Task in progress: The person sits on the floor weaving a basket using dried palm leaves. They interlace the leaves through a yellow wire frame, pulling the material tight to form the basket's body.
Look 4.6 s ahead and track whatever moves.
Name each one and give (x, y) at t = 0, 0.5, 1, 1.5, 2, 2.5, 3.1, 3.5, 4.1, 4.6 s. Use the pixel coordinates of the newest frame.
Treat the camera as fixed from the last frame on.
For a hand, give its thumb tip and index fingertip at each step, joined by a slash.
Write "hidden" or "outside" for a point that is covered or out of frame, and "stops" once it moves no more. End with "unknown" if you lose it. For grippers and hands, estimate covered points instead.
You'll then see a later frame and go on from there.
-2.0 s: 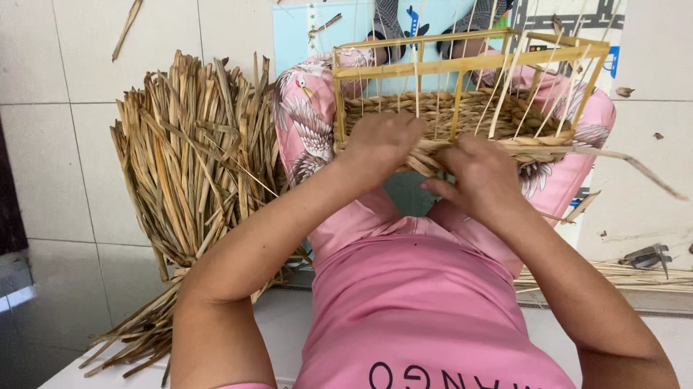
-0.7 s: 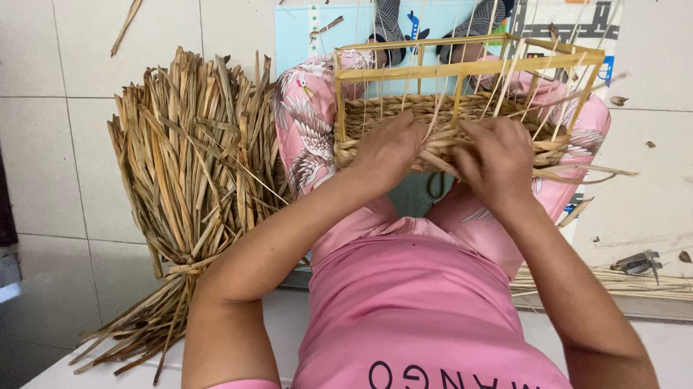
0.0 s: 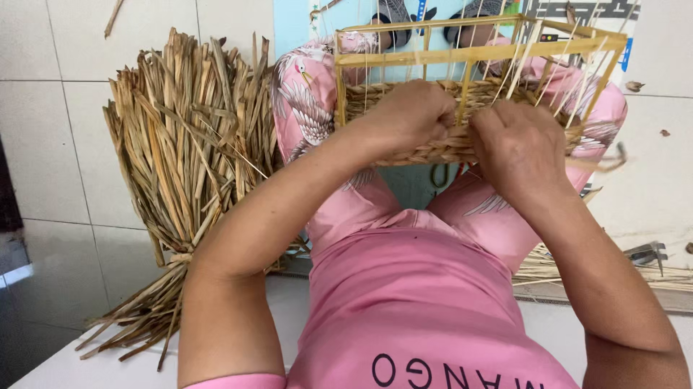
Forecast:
woven basket with yellow wire frame: (474, 93) (470, 95) (467, 96) (456, 98) (447, 92) (449, 92) (447, 101) stops
long dried palm leaf strip: hidden hidden hidden hidden (227, 152) (223, 154) (84, 342) (292, 126) (382, 156) (453, 186)
left hand: (444, 133)/(441, 127) (440, 138)/(436, 129) (438, 133)/(442, 122) (443, 132)/(442, 121) (239, 196)/(236, 196) (225, 197)/(226, 198) (164, 223)/(145, 225) (341, 196)/(344, 194) (266, 190)/(268, 193) (199, 182)/(191, 167)
right hand: (473, 130)/(482, 133) (453, 122)/(458, 81) (487, 137)/(473, 133) (470, 143)/(484, 148) (501, 132)/(517, 128) (476, 140)/(491, 134) (366, 215)/(359, 193) (346, 194)/(340, 174) (502, 100)/(490, 125) (627, 90)/(628, 117)

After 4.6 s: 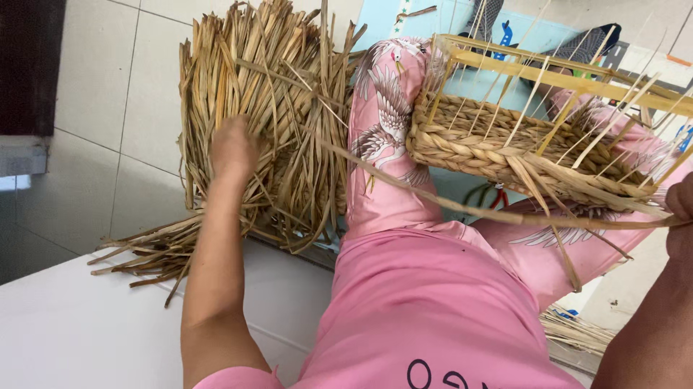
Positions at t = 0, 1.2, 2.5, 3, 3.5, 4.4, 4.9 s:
woven basket with yellow wire frame: (547, 128) (547, 128) (581, 130) (574, 130) (573, 128) (579, 125) (556, 131)
long dried palm leaf strip: (493, 214) (500, 232) hidden hidden hidden hidden hidden
wide yellowish dried palm leaf strip: hidden (518, 172) (562, 183) (625, 213) (621, 215) hidden hidden
left hand: (254, 138)/(250, 122) (465, 159)/(469, 144) (514, 173)/(519, 166) (515, 151)/(520, 150) (511, 164)/(523, 158) (522, 160)/(517, 154) (510, 155)/(504, 154)
right hand: outside (571, 202)/(560, 194) (544, 182)/(549, 170) (527, 174)/(535, 167) (519, 180)/(527, 175) (560, 185)/(591, 176) (532, 145)/(535, 136)

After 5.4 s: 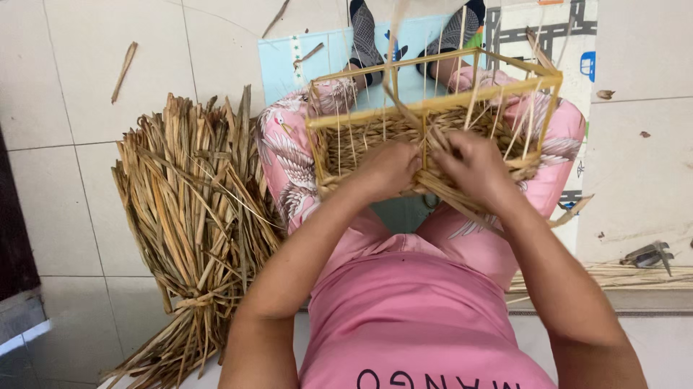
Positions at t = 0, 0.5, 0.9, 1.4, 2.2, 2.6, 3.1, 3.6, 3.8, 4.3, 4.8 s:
woven basket with yellow wire frame: (431, 125) (433, 128) (448, 128) (432, 129) (424, 130) stops
left hand: (419, 165)/(411, 172) (428, 155)/(417, 161) (441, 157)/(430, 158) (413, 131)/(410, 121) (429, 157)/(425, 149) (428, 165)/(425, 156) (436, 164)/(439, 156) (438, 155)/(434, 142) (440, 168)/(442, 163) (442, 179)/(451, 156) (448, 173)/(443, 169)
right hand: (437, 156)/(442, 154) (451, 164)/(474, 143) (553, 155)/(552, 156) (608, 194)/(599, 188) (475, 152)/(475, 134) (442, 155)/(436, 145) (483, 177)/(483, 153) (479, 179)/(490, 175) (452, 204)/(478, 189) (489, 185)/(480, 171) (453, 169)/(454, 168)

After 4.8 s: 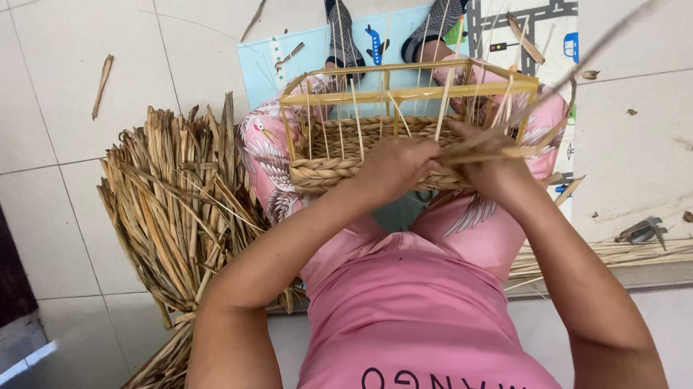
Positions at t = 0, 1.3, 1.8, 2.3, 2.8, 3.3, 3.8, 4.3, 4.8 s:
left hand: (436, 163)/(431, 159) (445, 161)/(444, 156) (451, 157)/(447, 157) (452, 155)/(452, 149) (460, 150)/(451, 147) (468, 176)/(471, 164) (471, 165)/(464, 157) (473, 157)/(474, 151) (478, 156)/(470, 155)
right hand: (442, 158)/(442, 158) (463, 194)/(472, 183) (470, 155)/(473, 145) (494, 172)/(474, 176) (485, 175)/(492, 171) (507, 176)/(515, 172) (485, 163)/(474, 157) (519, 162)/(528, 147) (482, 173)/(491, 166)

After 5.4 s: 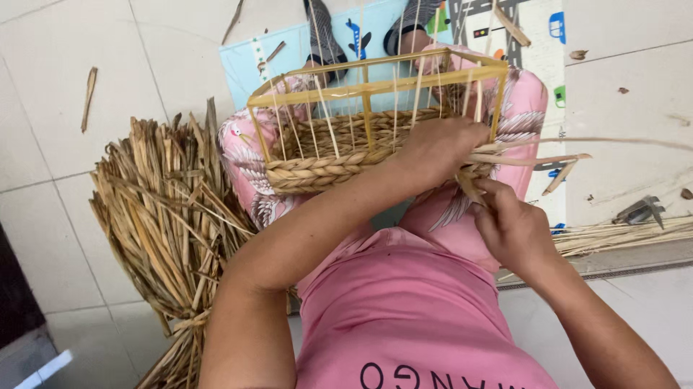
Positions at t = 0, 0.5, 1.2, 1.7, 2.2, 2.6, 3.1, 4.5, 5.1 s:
left hand: (475, 149)/(477, 144) (466, 154)/(465, 144) (467, 156)/(463, 146) (475, 140)/(464, 144) (482, 149)/(474, 131) (483, 145)/(477, 140) (477, 142)/(481, 136) (478, 142)/(480, 144) (480, 147)/(484, 143)
right hand: (477, 210)/(485, 185) (577, 105)/(535, 120) (626, 105)/outside (501, 160)/(509, 161) (493, 171)/(496, 157) (502, 158)/(515, 145) (510, 134)/(507, 128) (493, 121)/(488, 109) (506, 134)/(507, 134)

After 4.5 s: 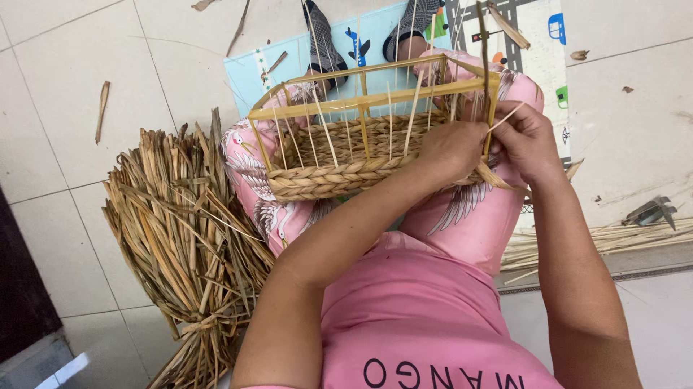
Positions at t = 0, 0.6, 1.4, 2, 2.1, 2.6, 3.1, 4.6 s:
woven basket with yellow wire frame: (374, 130) (369, 130) (370, 129) (364, 130) (376, 111) (401, 121) (385, 133) (388, 133)
left hand: (477, 144)/(480, 146) (479, 149)/(483, 144) (504, 134)/(507, 133) (502, 137)/(505, 137) (511, 117)/(500, 128) (332, 166)/(333, 164) (320, 188)/(322, 179) (339, 185)/(337, 184)
right hand: (491, 122)/(486, 111) (506, 136)/(507, 135) (565, 153)/(540, 159) (534, 134)/(536, 126) (591, 107)/(578, 109) (474, 124)/(477, 111) (443, 180)/(458, 148) (378, 196)/(368, 180)

